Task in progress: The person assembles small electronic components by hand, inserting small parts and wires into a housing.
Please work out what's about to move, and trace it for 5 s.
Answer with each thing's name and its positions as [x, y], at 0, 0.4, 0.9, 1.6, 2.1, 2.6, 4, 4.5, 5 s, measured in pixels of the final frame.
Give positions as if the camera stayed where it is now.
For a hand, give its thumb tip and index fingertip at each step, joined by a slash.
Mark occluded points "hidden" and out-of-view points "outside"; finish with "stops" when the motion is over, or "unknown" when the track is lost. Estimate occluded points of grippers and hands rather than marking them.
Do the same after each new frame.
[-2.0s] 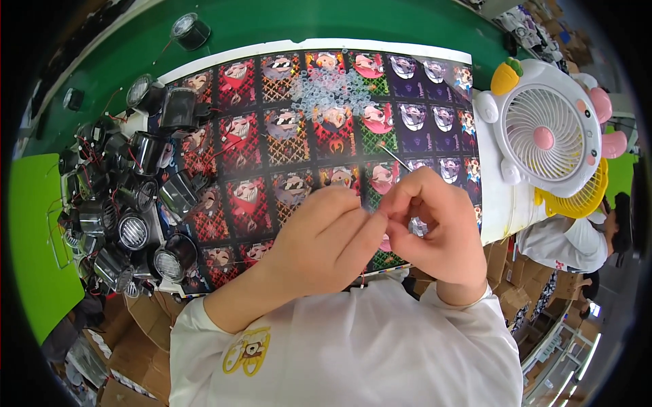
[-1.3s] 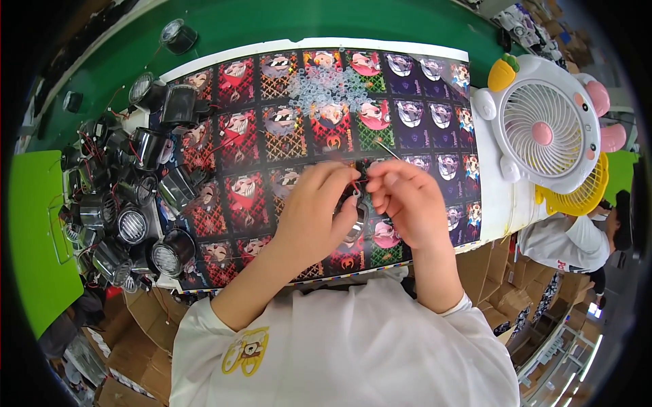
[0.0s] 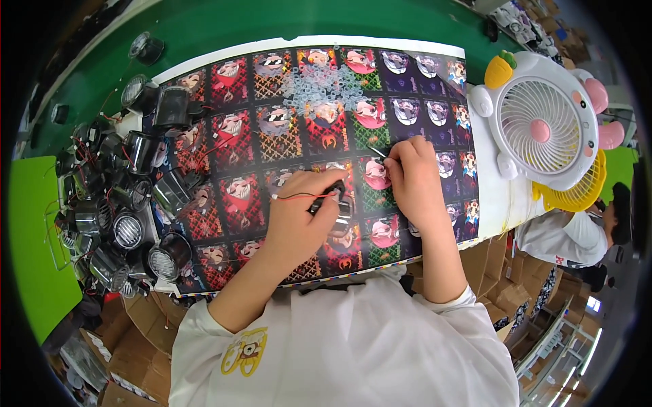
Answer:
black cylindrical lamp housing with wires: [338, 208] [333, 199] [333, 194] [311, 181] outside [247, 12] stops
black cylindrical lamp housing with wires: [174, 190] [174, 190] [174, 190] [174, 190] [169, 172] [261, 188] [293, 183] [294, 187] [300, 187]
thin metal screwdriver: [381, 155] [343, 187] [338, 170] [368, 159] [388, 152] [388, 152] hidden hidden [323, 181]
left hand: [334, 200]/[345, 177] [325, 188]/[333, 160] [321, 178]/[327, 162] [273, 194]/[278, 154] [209, 178]/[192, 159] [271, 187]/[268, 174] [294, 178]/[298, 153] [290, 180]/[299, 155] [296, 184]/[309, 157]
right hand: [393, 160]/[397, 154] [360, 204]/[348, 185] [363, 182]/[346, 162] [336, 212]/[331, 145] [338, 13]/outside [337, 48]/[342, 45] [340, 154]/[333, 137] [329, 168]/[324, 156] [333, 188]/[329, 179]

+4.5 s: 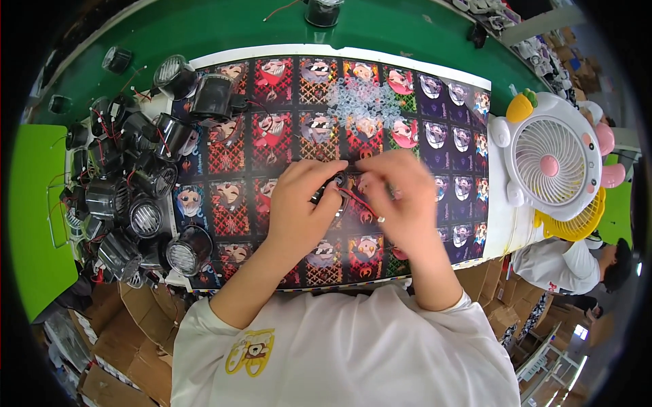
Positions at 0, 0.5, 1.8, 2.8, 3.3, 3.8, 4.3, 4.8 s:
black cylindrical lamp housing with wires: [332, 193] [339, 195] [345, 198] [347, 202] [348, 204] [346, 205] [345, 204] [326, 212]
thin metal screwdriver: hidden [357, 191] [353, 181] [358, 195] [356, 196] [353, 192] [354, 181] [370, 141]
left hand: [326, 186]/[338, 163] [331, 191]/[348, 166] [338, 183]/[346, 165] [333, 193]/[350, 170] [333, 195]/[350, 169] [339, 193]/[348, 169] [331, 183]/[345, 166] [308, 234]/[326, 226]
right hand: [367, 180]/[365, 168] [368, 200]/[368, 191] [382, 199]/[363, 172] [364, 206]/[361, 190] [361, 204]/[357, 189] [361, 211]/[358, 190] [377, 194]/[361, 180] [380, 148]/[380, 135]

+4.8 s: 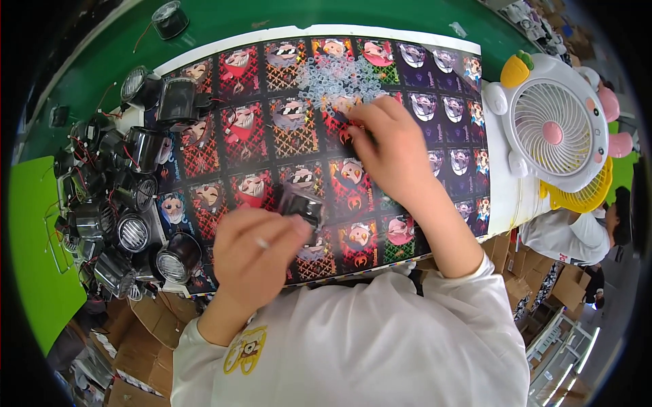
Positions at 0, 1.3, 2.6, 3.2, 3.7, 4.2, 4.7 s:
black cylindrical lamp housing with wires: [302, 207] hidden [313, 222] [283, 213] [307, 210] [328, 198] [329, 204]
thin metal screwdriver: [348, 122] hidden hidden hidden hidden [333, 195] hidden
left hand: [288, 232]/[303, 222] [347, 214]/[355, 202] [299, 212]/[309, 174] [262, 210]/[272, 173] [292, 203]/[297, 170] [318, 192]/[324, 162] [312, 186]/[322, 161]
right hand: [360, 128]/[358, 114] [376, 206]/[369, 195] [326, 210]/[307, 209] [313, 184]/[332, 181] [338, 204]/[340, 198] [343, 199]/[335, 182] [349, 183]/[331, 172]

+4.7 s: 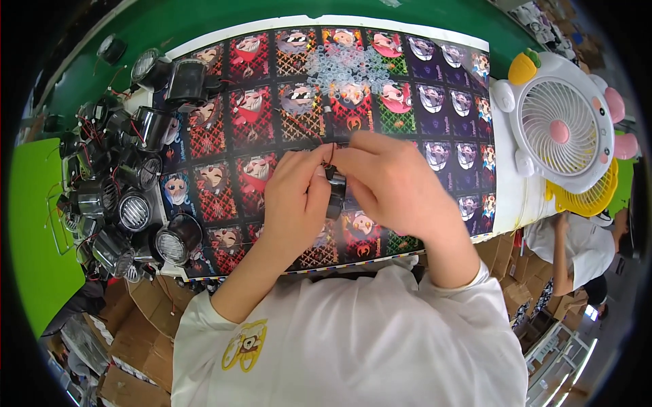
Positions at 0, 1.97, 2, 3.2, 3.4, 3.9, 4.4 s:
black cylindrical lamp housing with wires: [334, 191] outside stops
black cylindrical lamp housing with wires: [186, 81] [332, 177] [333, 178] hidden hidden [355, 190] [361, 185]
left hand: [317, 171]/[328, 146] [351, 216]/[375, 205] [358, 217]/[384, 205] [384, 208]/[391, 193] [368, 188]/[371, 170] [354, 181]/[362, 161] [348, 180]/[366, 155]
right hand: [354, 168]/[337, 156] [355, 110]/[353, 101] [356, 110]/[355, 101] [405, 204]/[404, 195] [419, 171]/[417, 169] [370, 181]/[363, 171] [405, 139]/[408, 124]

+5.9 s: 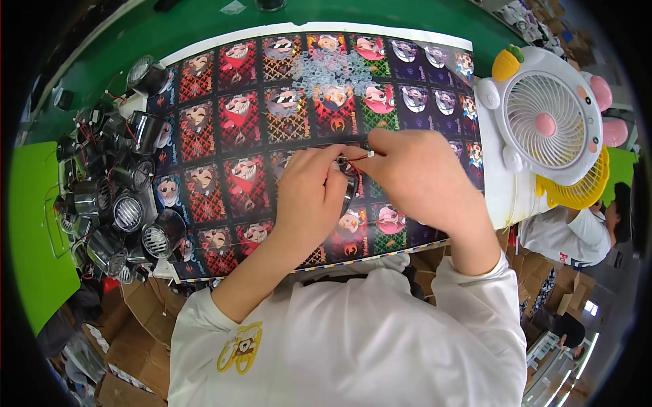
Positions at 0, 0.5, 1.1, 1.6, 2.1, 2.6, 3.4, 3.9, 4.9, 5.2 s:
black cylindrical lamp housing with wires: [346, 181] [295, 192] [285, 211] [310, 211] [333, 197] [338, 189] [341, 193] [333, 183] [336, 184] [329, 175]
thin metal screwdriver: [352, 155] [362, 135] [366, 139] [366, 139] [366, 139] [366, 139] [376, 145] [342, 178] [344, 157] [385, 132]
left hand: [332, 168]/[340, 151] [272, 188]/[282, 167] [328, 205]/[333, 189] [341, 197]/[349, 191] [349, 205]/[342, 176] [340, 189]/[340, 159] [336, 185]/[348, 159] [326, 177]/[338, 150] [323, 170]/[334, 148] [321, 167]/[328, 139]
right hand: [379, 166]/[357, 153] [369, 138]/[368, 123] [372, 155]/[371, 143] [368, 191]/[366, 182] [399, 162]/[401, 158] [375, 164]/[365, 158] [378, 149]/[375, 135] [355, 189]/[348, 181] [366, 167]/[352, 161] [372, 163]/[379, 125]

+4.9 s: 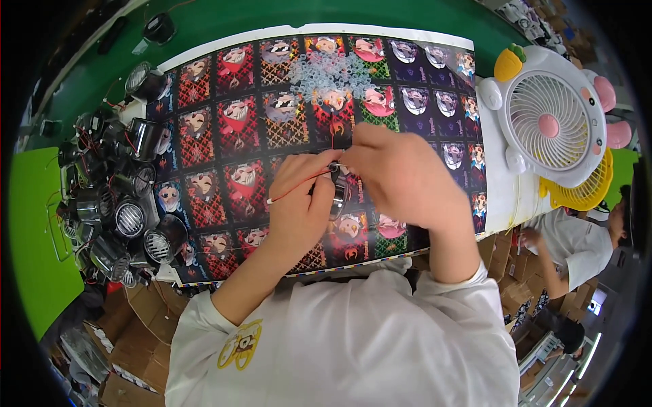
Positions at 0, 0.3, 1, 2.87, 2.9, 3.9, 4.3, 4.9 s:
black cylindrical lamp housing with wires: [336, 190] [330, 181] outside outside stops
black cylindrical lamp housing with wires: [165, 239] [165, 239] [171, 230] [288, 189] [286, 186] [316, 192] [322, 192] [318, 188]
thin metal screwdriver: [343, 165] [384, 140] [384, 140] [384, 140] [384, 140] [356, 150] [334, 188] [328, 177]
left hand: [324, 175]/[335, 153] [323, 172]/[329, 144] [192, 246]/[190, 232] [327, 229]/[334, 208] [329, 228]/[336, 207] [319, 189]/[331, 162] [313, 187]/[330, 160] [315, 179]/[323, 156]
right hand: [367, 172]/[353, 165] [374, 168]/[381, 129] [334, 4]/outside [350, 210]/[341, 181] [350, 209]/[341, 180] [371, 155]/[365, 145] [346, 196]/[344, 190] [340, 190]/[332, 173]

